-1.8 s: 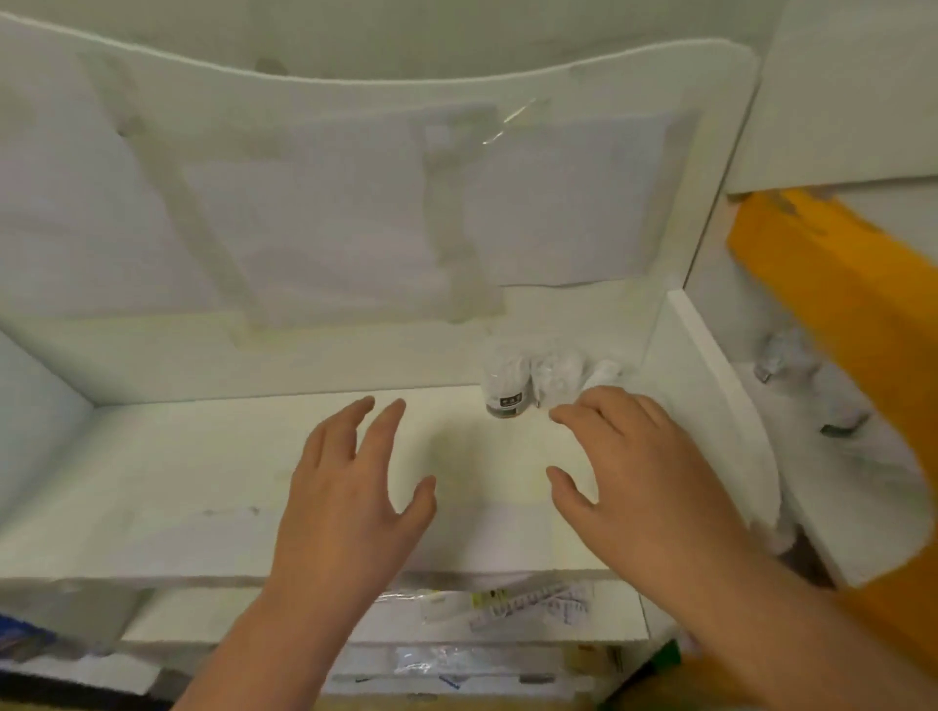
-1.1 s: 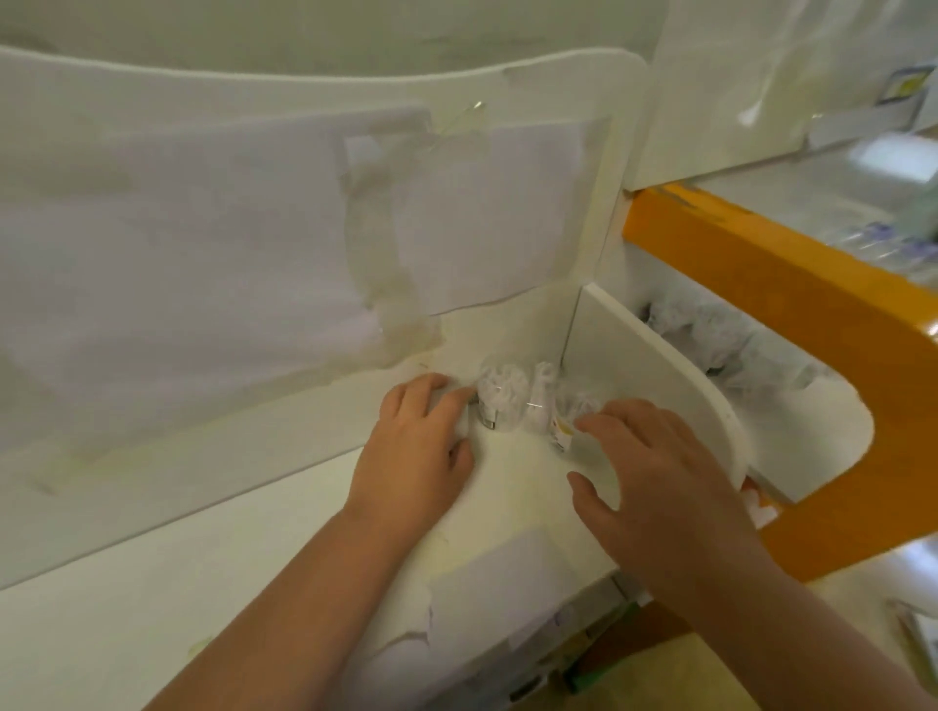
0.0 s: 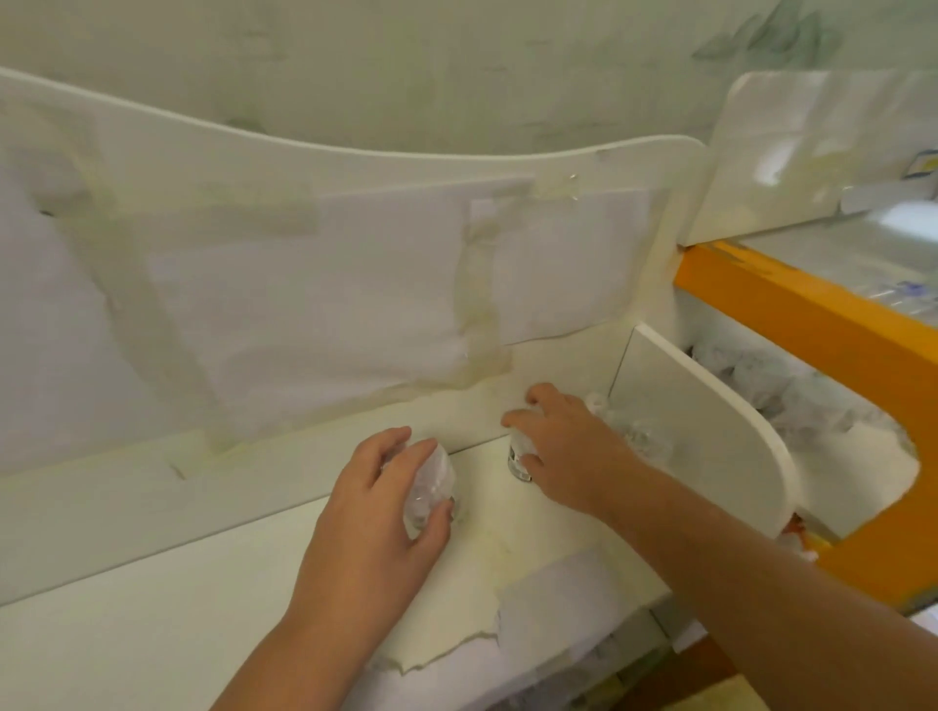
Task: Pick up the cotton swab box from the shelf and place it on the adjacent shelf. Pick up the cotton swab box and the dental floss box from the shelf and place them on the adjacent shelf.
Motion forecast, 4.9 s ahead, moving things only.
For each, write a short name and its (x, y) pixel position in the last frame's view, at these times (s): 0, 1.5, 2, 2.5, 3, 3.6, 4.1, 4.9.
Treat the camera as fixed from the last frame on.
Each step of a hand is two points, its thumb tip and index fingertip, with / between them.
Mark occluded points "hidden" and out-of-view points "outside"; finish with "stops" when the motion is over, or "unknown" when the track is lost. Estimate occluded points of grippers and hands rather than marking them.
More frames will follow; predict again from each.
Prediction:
clear cotton swab tub with black label: (429, 488) outside outside (906, 433) (905, 430) outside hidden hidden
clear cotton swab tub with black label: (523, 452) outside outside (910, 430) (906, 425) outside hidden hidden
left hand: (446, 511)/(435, 448) outside outside (895, 459)/(875, 405) (906, 457)/(881, 401) outside outside outside
right hand: (526, 455)/(506, 418) outside outside outside/(932, 403) outside/(924, 397) outside outside (810, 629)/(762, 547)

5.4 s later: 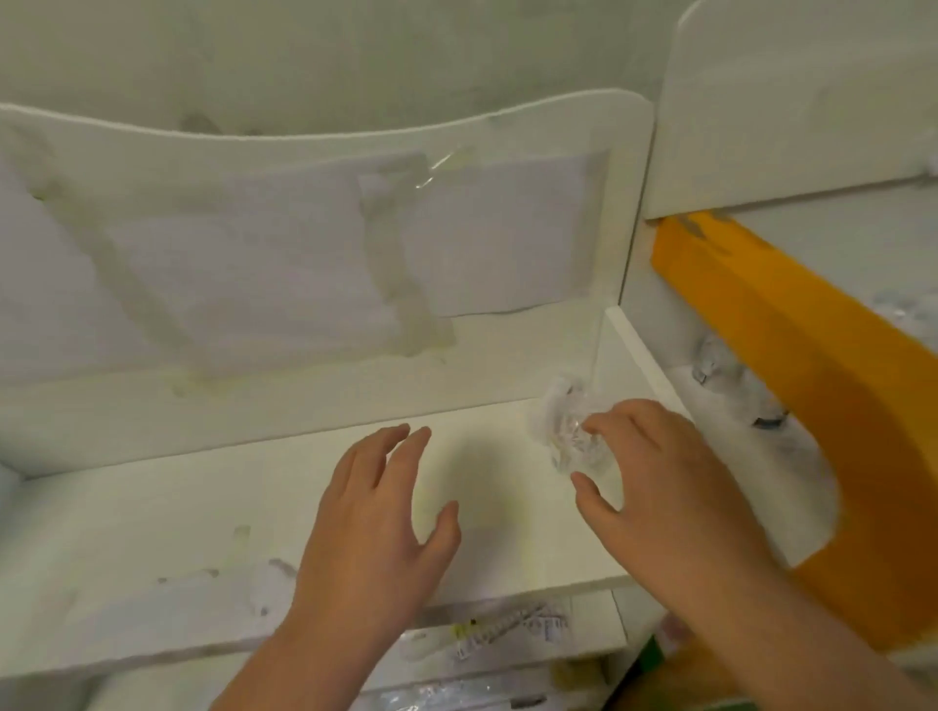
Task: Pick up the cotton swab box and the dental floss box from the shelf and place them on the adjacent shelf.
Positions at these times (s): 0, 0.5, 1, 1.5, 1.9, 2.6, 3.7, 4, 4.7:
domed cotton swab jar: (580, 440) (566, 429) (570, 453) (562, 467) (639, 597) outside outside outside outside
small clear dental floss box: (558, 406) (558, 406) (553, 410) (510, 417) (496, 476) outside outside outside outside
left hand: (448, 510)/(418, 437) (492, 442)/(491, 385) (544, 432)/(548, 381) (487, 430)/(494, 404) (473, 513)/(475, 478) outside outside outside outside
right hand: (579, 479)/(583, 432) (545, 443)/(566, 387) (534, 457)/(574, 409) (525, 477)/(561, 405) (598, 656)/(650, 533) outside outside outside outside

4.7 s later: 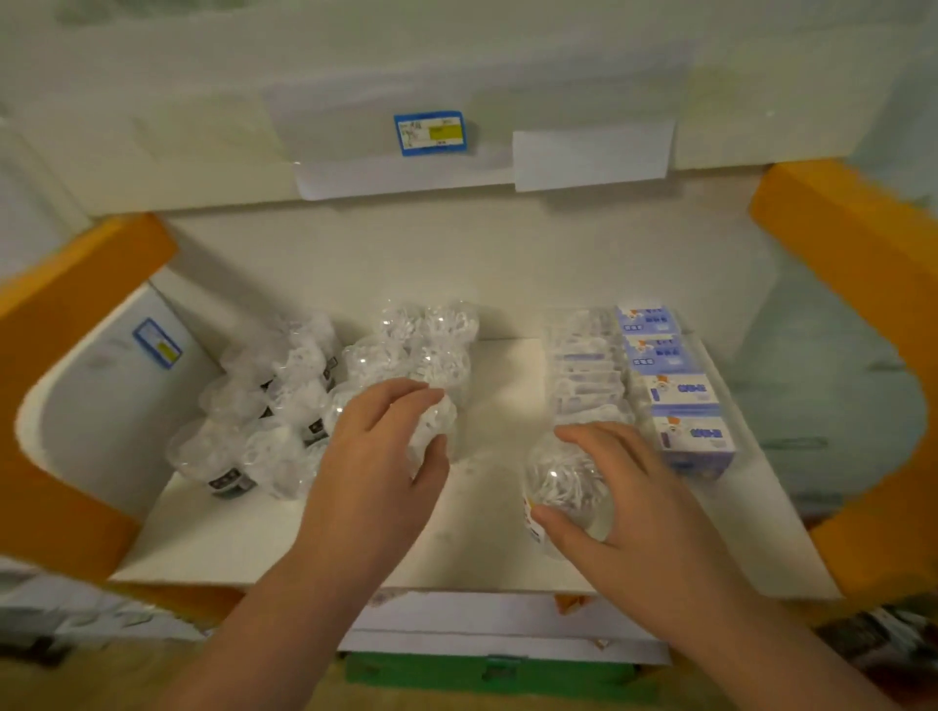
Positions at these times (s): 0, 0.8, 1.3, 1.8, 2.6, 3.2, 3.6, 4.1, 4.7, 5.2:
domed cotton swab jar: (564, 491) (408, 480) (395, 474) stops
small clear dental floss box: (595, 434) (595, 430) (595, 430) (601, 429) (585, 439) (590, 436) (603, 426) (612, 420) hidden hidden
blue and white dental floss box: (692, 443) (692, 443) (692, 443) (692, 443) (692, 443) (692, 443) (684, 442) (680, 439) (689, 440) (696, 475)
left hand: (436, 442)/(439, 394) (336, 449)/(336, 398) (558, 440)/(558, 389) (589, 441)/(558, 410) (597, 452)/(572, 383) (571, 447)/(570, 407) (583, 432)/(594, 396) (591, 427)/(608, 394) (625, 429)/(639, 379) (644, 416)/(653, 386)
right hand: (539, 518)/(552, 434) (368, 524)/(395, 426) (651, 467)/(665, 406) (689, 482)/(694, 421) (603, 427)/(584, 392) (679, 439)/(696, 375) (650, 469)/(698, 373) (643, 462)/(700, 376) (659, 464)/(699, 397) (702, 491)/(728, 457)

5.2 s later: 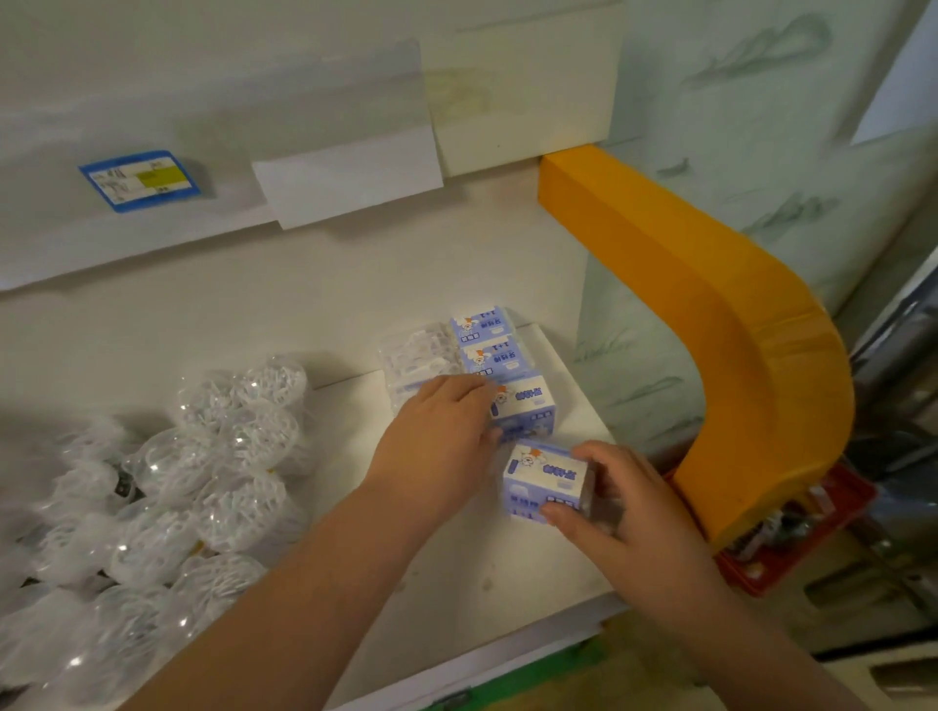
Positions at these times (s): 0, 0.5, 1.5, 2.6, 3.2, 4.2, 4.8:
blue and white dental floss box: (547, 482) (554, 471) (563, 499) (541, 450) (531, 451) (533, 454) (527, 459)
left hand: (488, 435)/(492, 398) (508, 433)/(496, 401) (514, 388)/(518, 385) (522, 411)/(511, 386) (443, 467)/(442, 411) (451, 456)/(431, 391) (460, 457)/(425, 397)
right hand: (548, 506)/(567, 458) (578, 445)/(581, 423) (574, 517)/(576, 438) (540, 480)/(551, 398) (530, 483)/(543, 396) (522, 488)/(532, 404) (481, 363)/(498, 345)

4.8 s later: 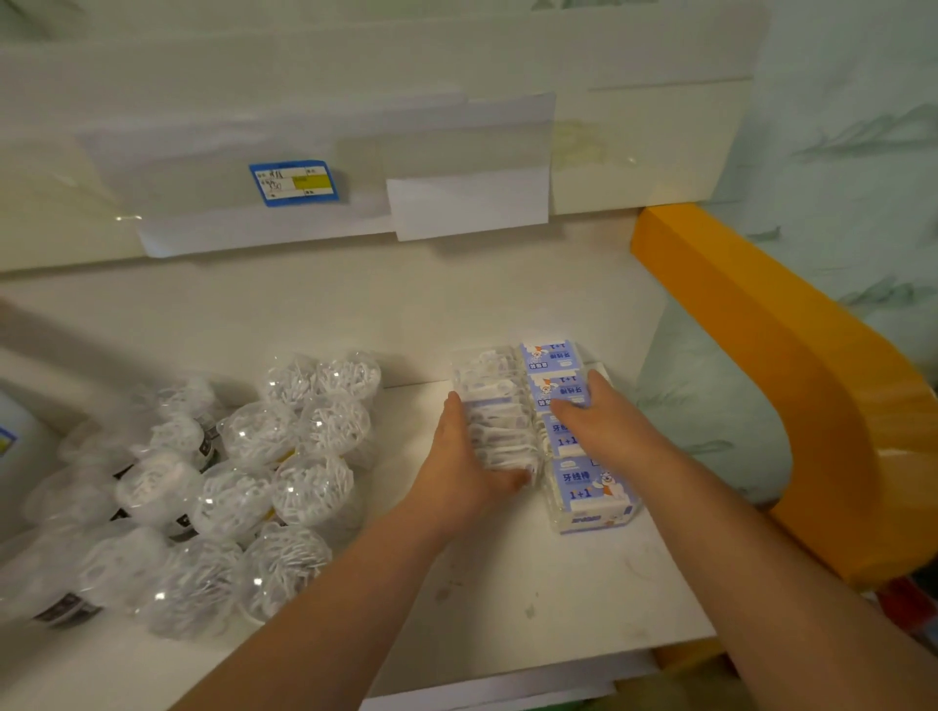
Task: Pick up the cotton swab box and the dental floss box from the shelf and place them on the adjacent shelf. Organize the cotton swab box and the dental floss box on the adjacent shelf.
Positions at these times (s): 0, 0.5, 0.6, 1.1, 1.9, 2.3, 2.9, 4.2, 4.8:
domed cotton swab jar: (283, 569) (283, 569) (283, 569) (283, 569) (313, 580) (313, 586) (347, 583) (337, 580) (337, 580)
domed cotton swab jar: (192, 588) (192, 588) (192, 588) (188, 590) (262, 573) (270, 575) (284, 574) (251, 576) (251, 576)
domed cotton swab jar: (230, 501) (230, 501) (230, 501) (230, 501) (246, 498) (259, 498) (279, 495) stops
domed cotton swab jar: (314, 490) (314, 490) (314, 490) (314, 490) (323, 494) (328, 497) (361, 491) stops
left hand: (517, 480)/(491, 415) (512, 474)/(473, 395) (452, 496)/(397, 393) (214, 631)/(145, 531) (285, 619)/(230, 501) (295, 626)/(222, 495) (314, 624)/(242, 493) (298, 387)/(288, 383) (240, 492)/(224, 451)
right hand: (552, 393)/(567, 378) (523, 412)/(535, 372) (478, 434)/(487, 381) (234, 689)/(262, 487) (274, 655)/(289, 490) (282, 658)/(326, 470) (368, 520)/(383, 470) (376, 375)/(394, 358) (362, 488)/(395, 432)

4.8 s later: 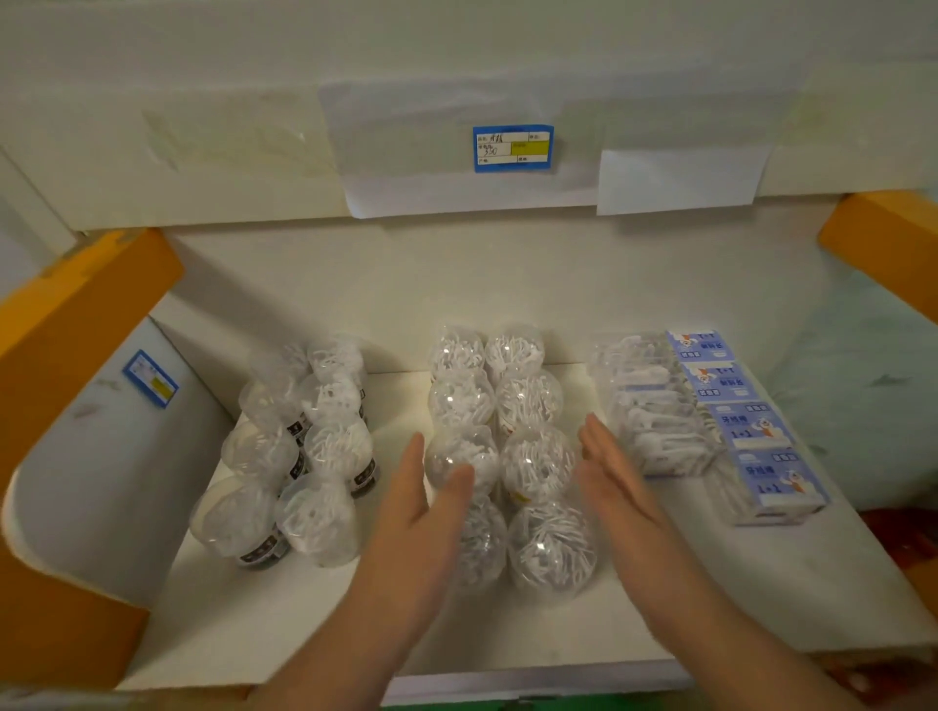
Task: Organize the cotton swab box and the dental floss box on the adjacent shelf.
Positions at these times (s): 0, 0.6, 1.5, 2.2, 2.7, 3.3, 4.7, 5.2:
clear cotton swab tub with black label: (239, 522) (239, 522) (267, 517) (256, 515) (271, 508) (267, 503) (266, 513) (266, 513)
clear cotton swab tub with black label: (318, 519) (318, 519) (300, 523) (291, 523) (306, 512) (313, 511) (328, 511) (328, 511)
left hand: (462, 454)/(419, 414) (443, 493)/(388, 433) (227, 482)/(224, 440) (222, 468)/(225, 419) (256, 535)/(251, 442) (273, 532)/(257, 437) (257, 382)/(248, 362) (266, 382)/(257, 353)
right hand: (585, 461)/(588, 408) (579, 489)/(591, 427) (304, 468)/(309, 413) (265, 486)/(298, 415) (296, 534)/(291, 445) (291, 545)/(297, 437) (315, 383)/(336, 349) (321, 381)/(345, 350)

